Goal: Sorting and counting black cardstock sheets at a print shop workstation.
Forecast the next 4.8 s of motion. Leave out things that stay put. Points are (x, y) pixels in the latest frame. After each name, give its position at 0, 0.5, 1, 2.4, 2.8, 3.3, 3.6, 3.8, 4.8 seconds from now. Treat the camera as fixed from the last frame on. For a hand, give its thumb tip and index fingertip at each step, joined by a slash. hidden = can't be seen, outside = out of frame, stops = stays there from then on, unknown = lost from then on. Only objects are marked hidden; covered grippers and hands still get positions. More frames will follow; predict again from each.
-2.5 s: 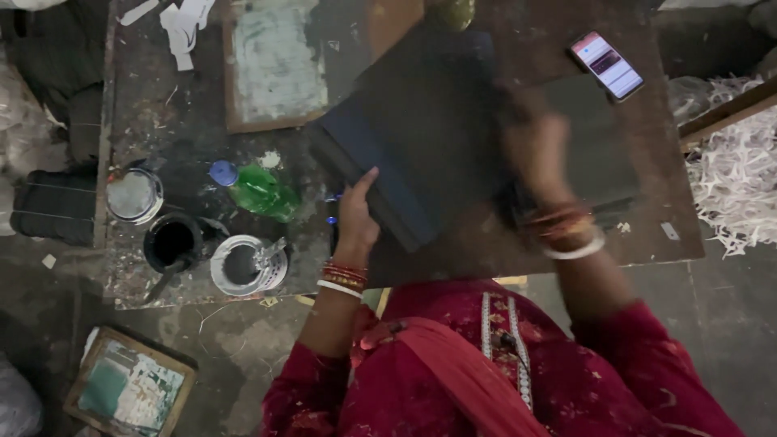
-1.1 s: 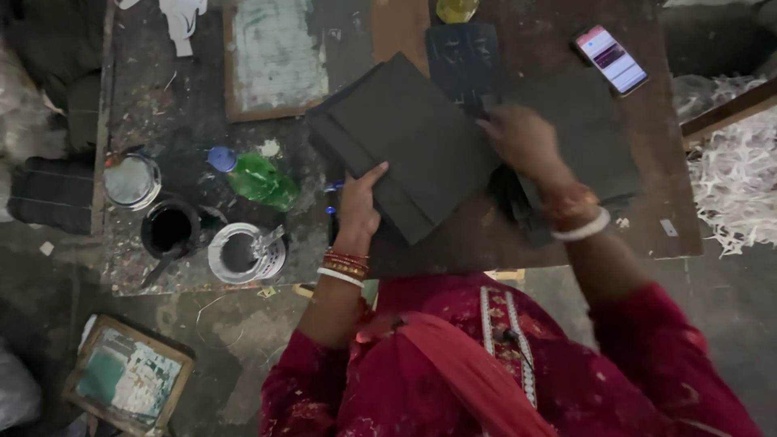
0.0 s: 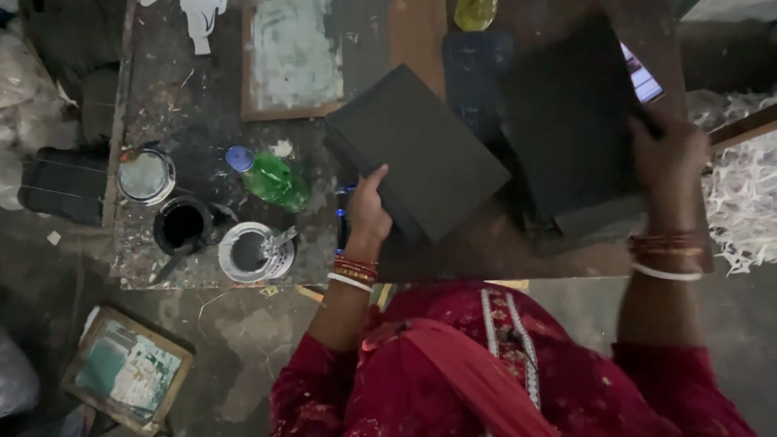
black cardstock sheet: (571, 121) (588, 154) hidden hidden hidden hidden hidden hidden hidden
black cardstock sheet: (419, 152) (422, 129) (584, 148) hidden hidden hidden hidden hidden hidden
blue-black cardstock sheet: hidden hidden hidden (417, 150) (517, 101) (593, 144) hidden hidden hidden
black cardstock sheet: hidden hidden hidden hidden (409, 151) (415, 153) (481, 128) (585, 160) hidden
left hand: (381, 168)/(380, 153) (383, 162)/(378, 149) (392, 166)/(384, 148) (390, 167)/(385, 152) (382, 174)/(386, 160) (394, 189)/(392, 162) (382, 175)/(388, 161) stops
right hand: (625, 127)/(633, 113) (497, 118)/(502, 104) (466, 131)/(482, 109) (553, 143)/(558, 125) (573, 109)/(582, 107) (459, 147)/(468, 125) (565, 138)/(559, 137) (622, 142)/(636, 132) (441, 148)/(444, 131)

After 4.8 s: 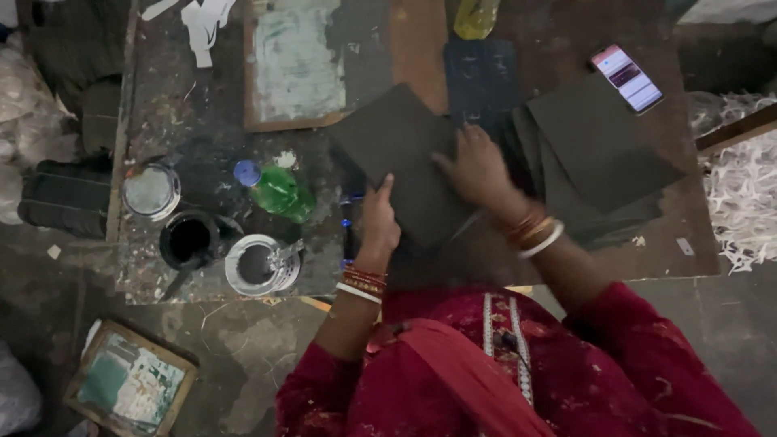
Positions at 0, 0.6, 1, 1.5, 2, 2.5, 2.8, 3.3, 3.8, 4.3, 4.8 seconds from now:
stack of black cardstock: (410, 168) (425, 163) (452, 165) (476, 137) hidden hidden hidden hidden hidden hidden hidden
thick bundle of black cardstock: (589, 164) (589, 164) (589, 164) (589, 164) (589, 164) (589, 164) (589, 164) (589, 164) (589, 164) (700, 144) outside
blue-black cardstock sheet: hidden (428, 161) (461, 163) (564, 145) (643, 137) hidden hidden hidden hidden hidden hidden
black cardstock sheet: hidden hidden hidden (453, 130) (486, 149) (593, 166) hidden hidden hidden hidden hidden
left hand: (389, 179)/(386, 166) (395, 179)/(399, 168) (430, 178)/(433, 169) (464, 153)/(464, 154) (468, 164)/(474, 162) (504, 205)/(509, 186) (495, 223)/(498, 210) (512, 216)/(497, 199) (572, 117)/(529, 91) (598, 115)/(553, 100) (663, 167)/(696, 128)
right hand: (446, 158)/(449, 141) (530, 160)/(543, 145) (586, 151)/(585, 141) (633, 169)/(643, 160) (568, 167)/(572, 153) (666, 148)/(683, 133) (627, 128)/(627, 121) (621, 133)/(619, 136) (640, 242)/(623, 240) (595, 251)/(591, 241) (609, 239)/(593, 231)

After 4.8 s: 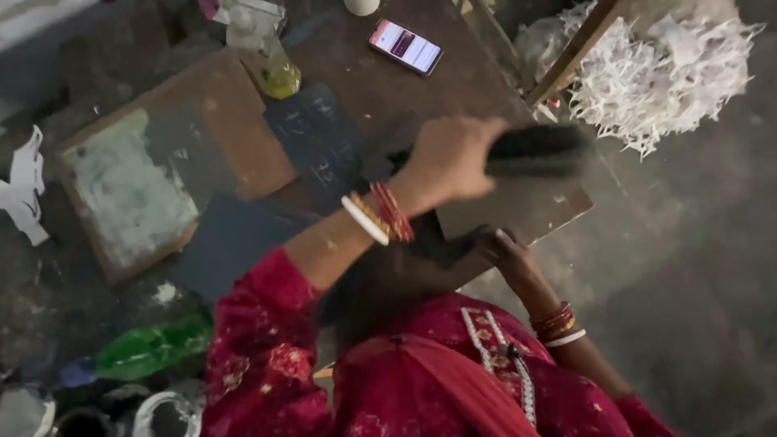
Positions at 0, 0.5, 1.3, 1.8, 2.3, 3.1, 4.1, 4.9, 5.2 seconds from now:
thick bundle of black cardstock: (504, 170) (534, 154) (493, 174) (477, 185) (471, 150) (478, 172) (476, 190) (480, 177) (475, 182)
left hand: (486, 176)/(491, 130) (489, 187)/(452, 138) (444, 189)/(422, 172) (432, 232)/(389, 199) (429, 188)/(361, 155) (423, 188)/(450, 132) (449, 230)/(382, 186) (438, 216)/(397, 179) (430, 214)/(399, 173)
right hand: (501, 229)/(489, 222) (587, 161)/(558, 136) (564, 157)/(541, 143) (525, 202)/(530, 146) (517, 160)/(523, 130) (516, 180)/(486, 107) (520, 199)/(520, 147) (527, 191)/(521, 145) (529, 187)/(521, 159)

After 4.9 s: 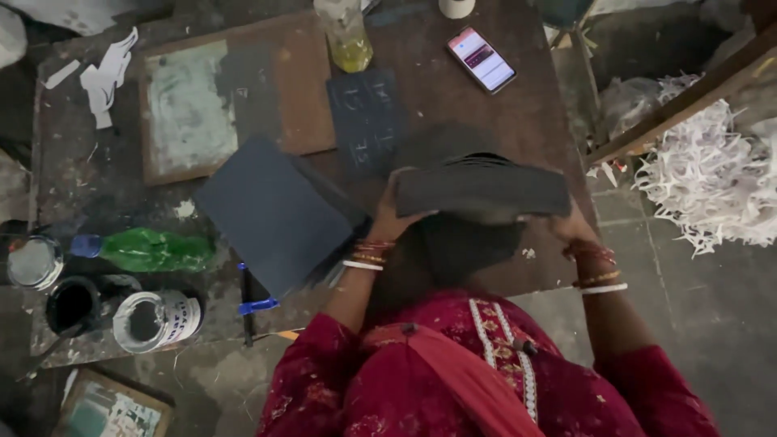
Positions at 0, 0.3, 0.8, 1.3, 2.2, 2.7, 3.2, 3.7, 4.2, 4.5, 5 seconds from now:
thick bundle of black cardstock: (482, 191) (476, 194) (553, 126) (526, 136) (518, 121) stops
bundle of black cardstock: (467, 243) (467, 243) (467, 243) (467, 243) (390, 200) (377, 209) (380, 211) (394, 215) (446, 192) (442, 194) (437, 197)
left hand: (431, 214)/(405, 165) (421, 208)/(405, 159) (534, 72)/(521, 10) (391, 203)/(384, 192) (390, 217)/(366, 206) (384, 233)/(376, 217) (384, 221)/(355, 178) (388, 225)/(368, 179) (428, 200)/(409, 150) (415, 211)/(392, 150) (408, 209)/(435, 163)
right hand: (527, 222)/(538, 175) (535, 220)/(537, 190) (570, 193)/(565, 187) (548, 183)/(539, 176) (451, 216)/(465, 196) (418, 228)/(440, 208) (449, 225)/(450, 190) (472, 239)/(476, 198) (486, 225)/(527, 185) (509, 231)/(551, 191) (483, 232)/(493, 174)

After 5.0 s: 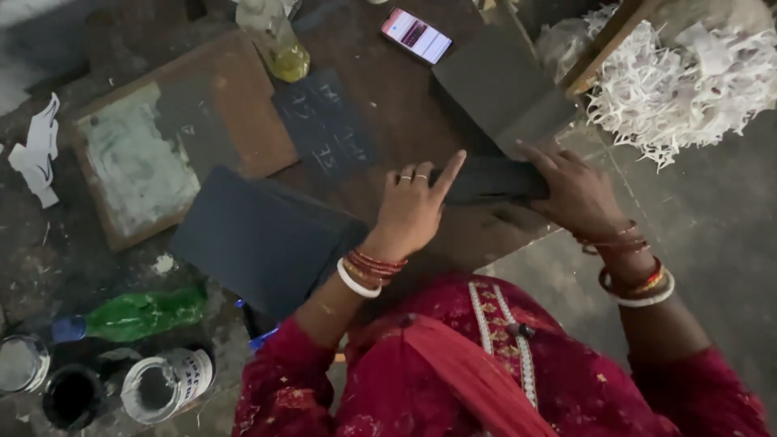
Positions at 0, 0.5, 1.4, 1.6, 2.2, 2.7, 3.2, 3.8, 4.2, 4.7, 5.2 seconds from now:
bundle of black cardstock: (483, 180) (477, 213) (490, 205) (532, 121) (530, 87) (498, 88) stops
blue-black cardstock sheet: hidden hidden hidden hidden hidden hidden (244, 253) (234, 253) (360, 190) (367, 214) hidden
black cardstock sheet: hidden hidden hidden hidden hidden hidden hidden hidden (260, 247) (241, 243) (378, 207)
left hand: (436, 202)/(458, 149) (419, 240)/(411, 189) (427, 204)/(422, 175) (475, 127)/(455, 75) (346, 186)/(322, 160) (213, 297)/(217, 293) (205, 282)/(206, 277) (218, 280)/(225, 260) (223, 283)/(225, 262) (220, 282)/(219, 258) (228, 284)/(226, 262)
right hand: (517, 204)/(514, 146) (533, 221)/(537, 182) (540, 222)/(537, 196) (553, 192)/(558, 165) (555, 123)/(544, 118) (509, 139)/(518, 131) (289, 230)/(295, 211) (295, 235)/(276, 219) (394, 197)/(389, 176) (299, 227)/(298, 211) (305, 223)/(315, 191)

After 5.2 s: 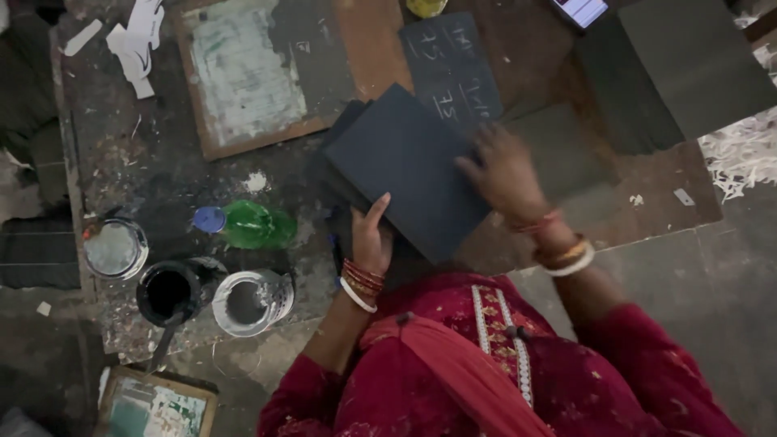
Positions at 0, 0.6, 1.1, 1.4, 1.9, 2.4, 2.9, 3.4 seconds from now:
black cardstock sheet: hidden (417, 172) (505, 141) (432, 154) (412, 171) hidden hidden hidden
blue-black cardstock sheet: hidden hidden hidden hidden hidden (430, 168) (580, 111) (556, 139)
left hand: (383, 199)/(371, 180) (389, 201)/(377, 178) (380, 199)/(374, 181) (378, 200)/(373, 179) (392, 215)/(386, 188) (391, 205)/(373, 180) (391, 199)/(369, 177) (392, 208)/(373, 182)
right hand: (470, 159)/(490, 128) (538, 165)/(536, 151) (561, 132)/(562, 115) (500, 140)/(498, 121) (474, 150)/(482, 129) (499, 154)/(513, 129) (577, 155)/(577, 139) (484, 151)/(480, 131)

